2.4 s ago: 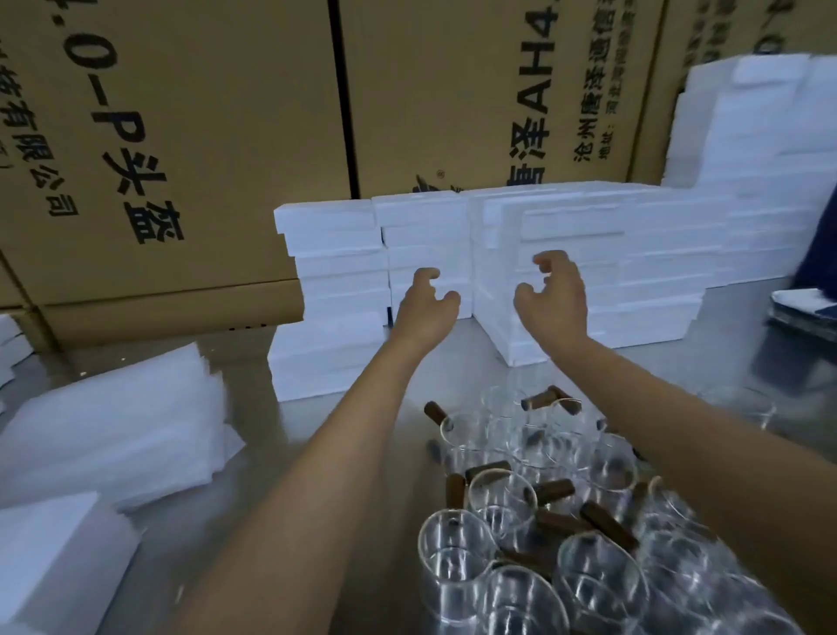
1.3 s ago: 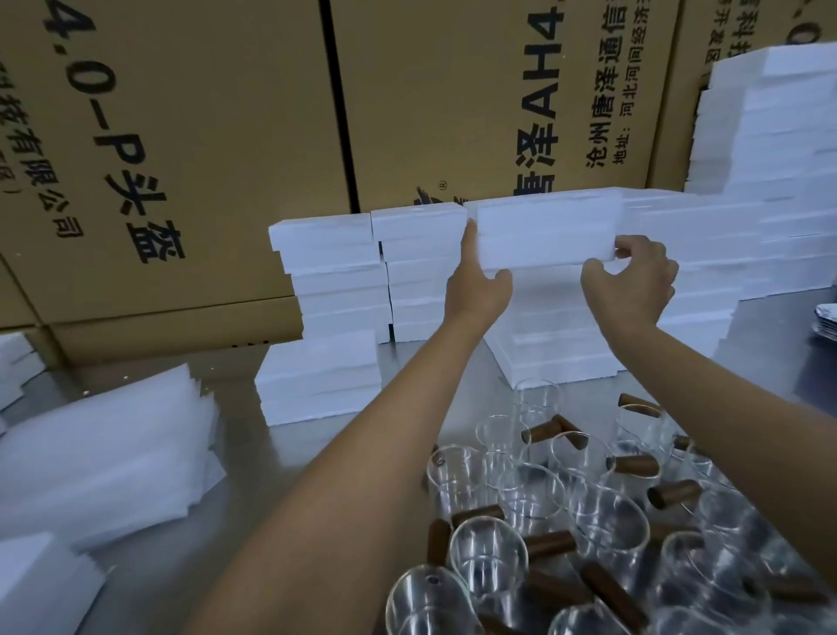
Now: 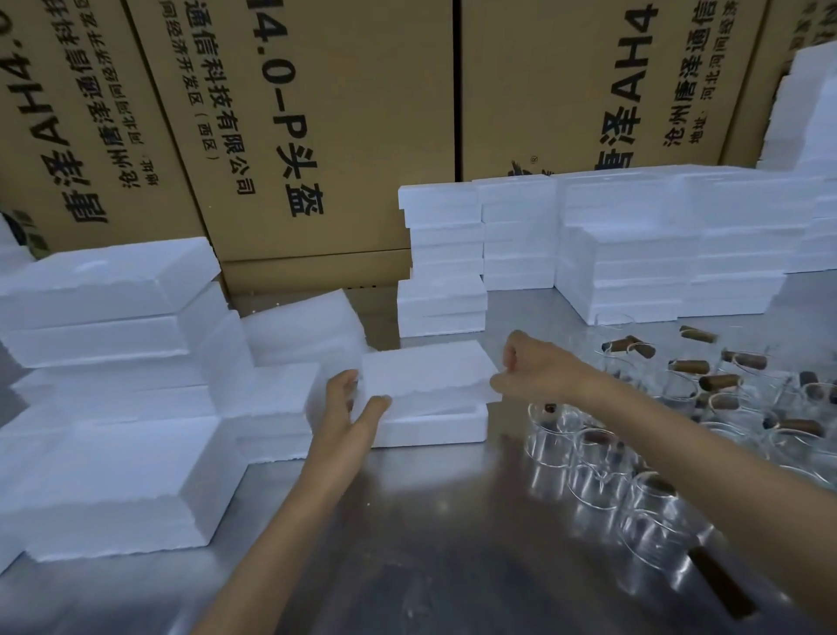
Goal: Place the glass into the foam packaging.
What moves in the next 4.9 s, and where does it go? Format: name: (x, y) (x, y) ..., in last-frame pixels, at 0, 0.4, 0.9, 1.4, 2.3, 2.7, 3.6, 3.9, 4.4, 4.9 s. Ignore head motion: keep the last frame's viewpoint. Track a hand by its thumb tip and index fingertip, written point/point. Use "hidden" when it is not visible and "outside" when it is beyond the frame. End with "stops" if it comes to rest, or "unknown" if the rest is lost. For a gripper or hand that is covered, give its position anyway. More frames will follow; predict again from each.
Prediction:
white foam box lid: (426, 377) (433, 316) (435, 347) (431, 339) stops
glass cup with wooden handle: (553, 433) (553, 433) (553, 433) (553, 433) (406, 314) (410, 325) (451, 342) (435, 353) stops
left hand: (382, 393)/(360, 369) (389, 317)/(375, 315) (400, 348)/(390, 341) (503, 408)/(506, 374) (397, 312)/(410, 301) (399, 344)/(385, 311) (434, 370)/(377, 316) (443, 377)/(422, 326) (430, 376)/(416, 324) (436, 376)/(416, 326)
right hand: (496, 380)/(509, 373) (485, 329)/(491, 312) (478, 356)/(485, 348) (524, 344)/(527, 355) (426, 316)/(413, 335) (417, 334)/(422, 329) (460, 340)/(445, 345) (455, 342)/(422, 352) (447, 354)/(421, 354) (484, 328)/(471, 345)

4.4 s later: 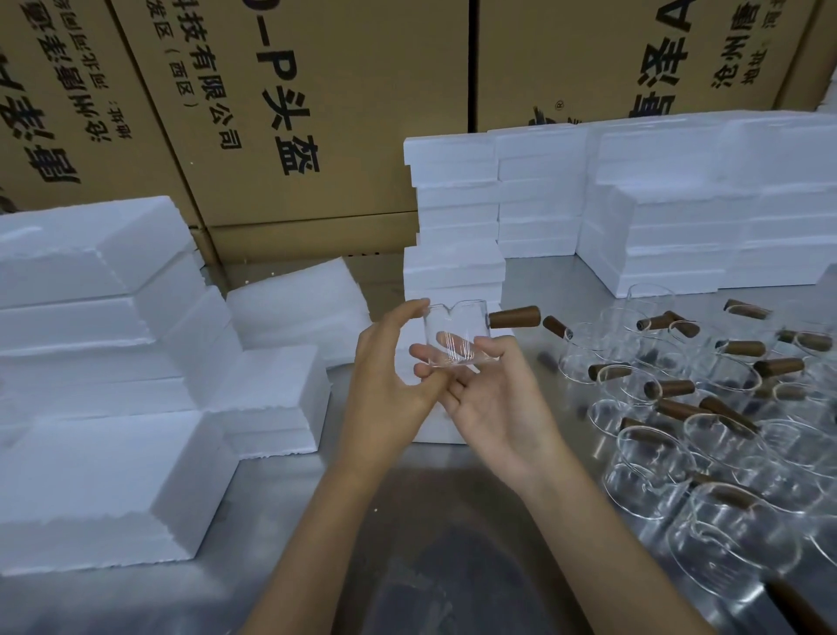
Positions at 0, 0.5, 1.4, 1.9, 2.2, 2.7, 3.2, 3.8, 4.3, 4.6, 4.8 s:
white foam box base: (439, 424) (439, 424) (439, 424) (463, 401) (460, 417) stops
glass cup with wooden handle: (456, 333) (454, 339) (453, 323) (485, 310) (498, 302) (501, 299) (526, 279) (468, 317) (455, 330) (451, 332) (448, 336)
bubble wrap bag: (297, 306) (297, 306) (297, 306) (297, 306) (297, 306) (305, 301) (427, 282) (433, 330) (435, 350) (445, 352) (442, 339)
left hand: (446, 363)/(430, 303) (453, 364)/(431, 305) (448, 342)/(425, 298) (452, 401)/(441, 367) (429, 351)/(435, 328) (322, 292)/(305, 288) (402, 277)/(410, 277) (386, 336)/(401, 328) (415, 325)/(406, 357) (415, 360)/(410, 352) (412, 327)/(419, 332)
right hand: (469, 340)/(436, 338) (511, 307)/(495, 326) (484, 337)/(474, 340) (516, 325)/(496, 357) (525, 321)/(503, 348) (529, 317)/(509, 343) (547, 307)/(522, 324) (496, 337)/(491, 346) (478, 346)/(486, 360) (482, 339)/(482, 361) (472, 357)/(482, 372)

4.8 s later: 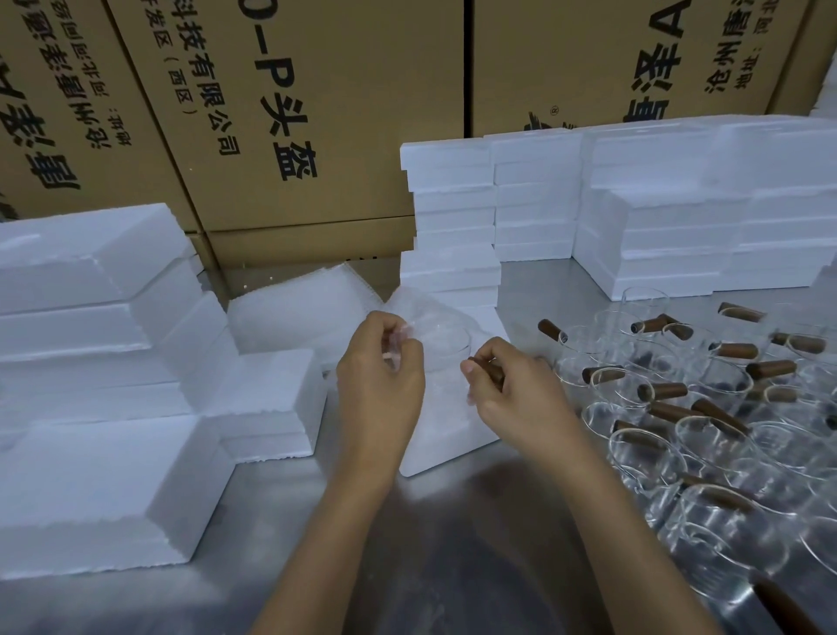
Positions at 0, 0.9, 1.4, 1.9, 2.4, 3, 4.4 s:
glass cup with wooden handle: (442, 340) (473, 314) (451, 320) (430, 327) (374, 330) (444, 346) (476, 459)
bubble wrap bag: (434, 343) (479, 343) (504, 363) (483, 373) (412, 306) (476, 311) (479, 444)
left hand: (405, 331)/(412, 336) (402, 318)/(410, 283) (416, 353)/(434, 353) (449, 336)/(427, 311) (367, 300)/(370, 298) (451, 360)/(427, 318) (464, 437)/(484, 437)
right hand: (466, 361)/(475, 375) (471, 360)/(455, 349) unknown

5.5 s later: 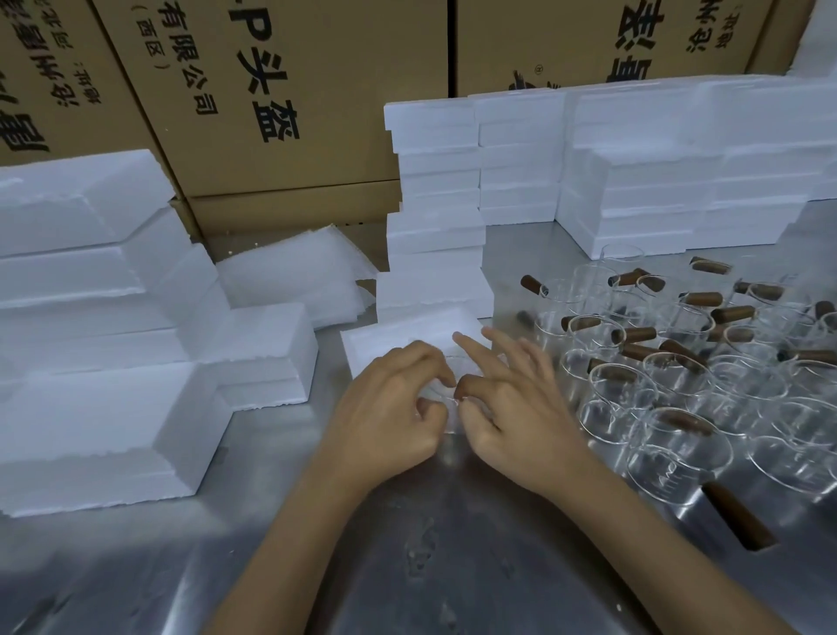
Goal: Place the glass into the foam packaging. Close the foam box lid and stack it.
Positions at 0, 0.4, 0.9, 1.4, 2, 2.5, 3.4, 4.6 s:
white foam box lid: (434, 292) (434, 292) (434, 292) (434, 292) (434, 292) (444, 255) (440, 327) (443, 339)
glass cup with wooden handle: (447, 399) (461, 394) (404, 305) (398, 334) (421, 341) (421, 341) hidden hidden
bubble wrap bag: (449, 395) (466, 391) (408, 305) (402, 334) (425, 341) (425, 341) hidden hidden
left hand: (428, 403)/(449, 388) (487, 418)/(459, 382) (421, 328)/(388, 264) (406, 346)/(377, 304) (413, 296)/(396, 282) (383, 240)/(374, 237) (384, 298)/(382, 293) (390, 313)/(390, 307)
right hand: (471, 401)/(452, 412) (505, 391)/(485, 359) (446, 300)/(432, 279) (429, 325)/(420, 313) (496, 278)/(482, 267) (492, 244)/(507, 248) (482, 310)/(509, 329) (488, 330)/(513, 326)

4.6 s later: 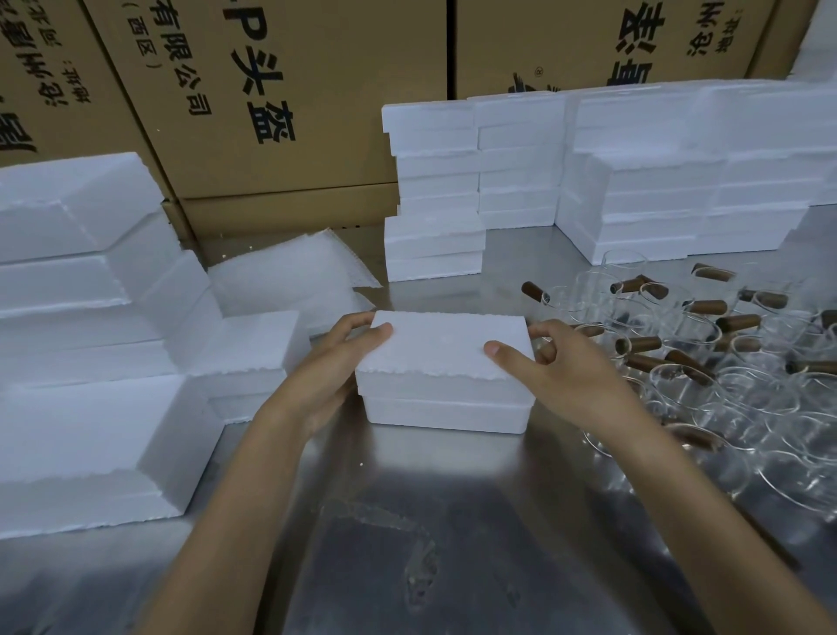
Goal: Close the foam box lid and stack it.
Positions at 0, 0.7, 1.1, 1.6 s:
white foam box lid: (446, 356) (450, 356) (454, 332) (460, 223)
white foam box base: (446, 412) (443, 412) (457, 383) (465, 264)
left hand: (389, 322)/(389, 316) (394, 324)/(372, 302) (423, 378)/(397, 304) (422, 283)/(395, 215)
right hand: (491, 342)/(516, 336) (469, 400)/(499, 311) (479, 371)/(495, 298) (485, 280)/(499, 203)

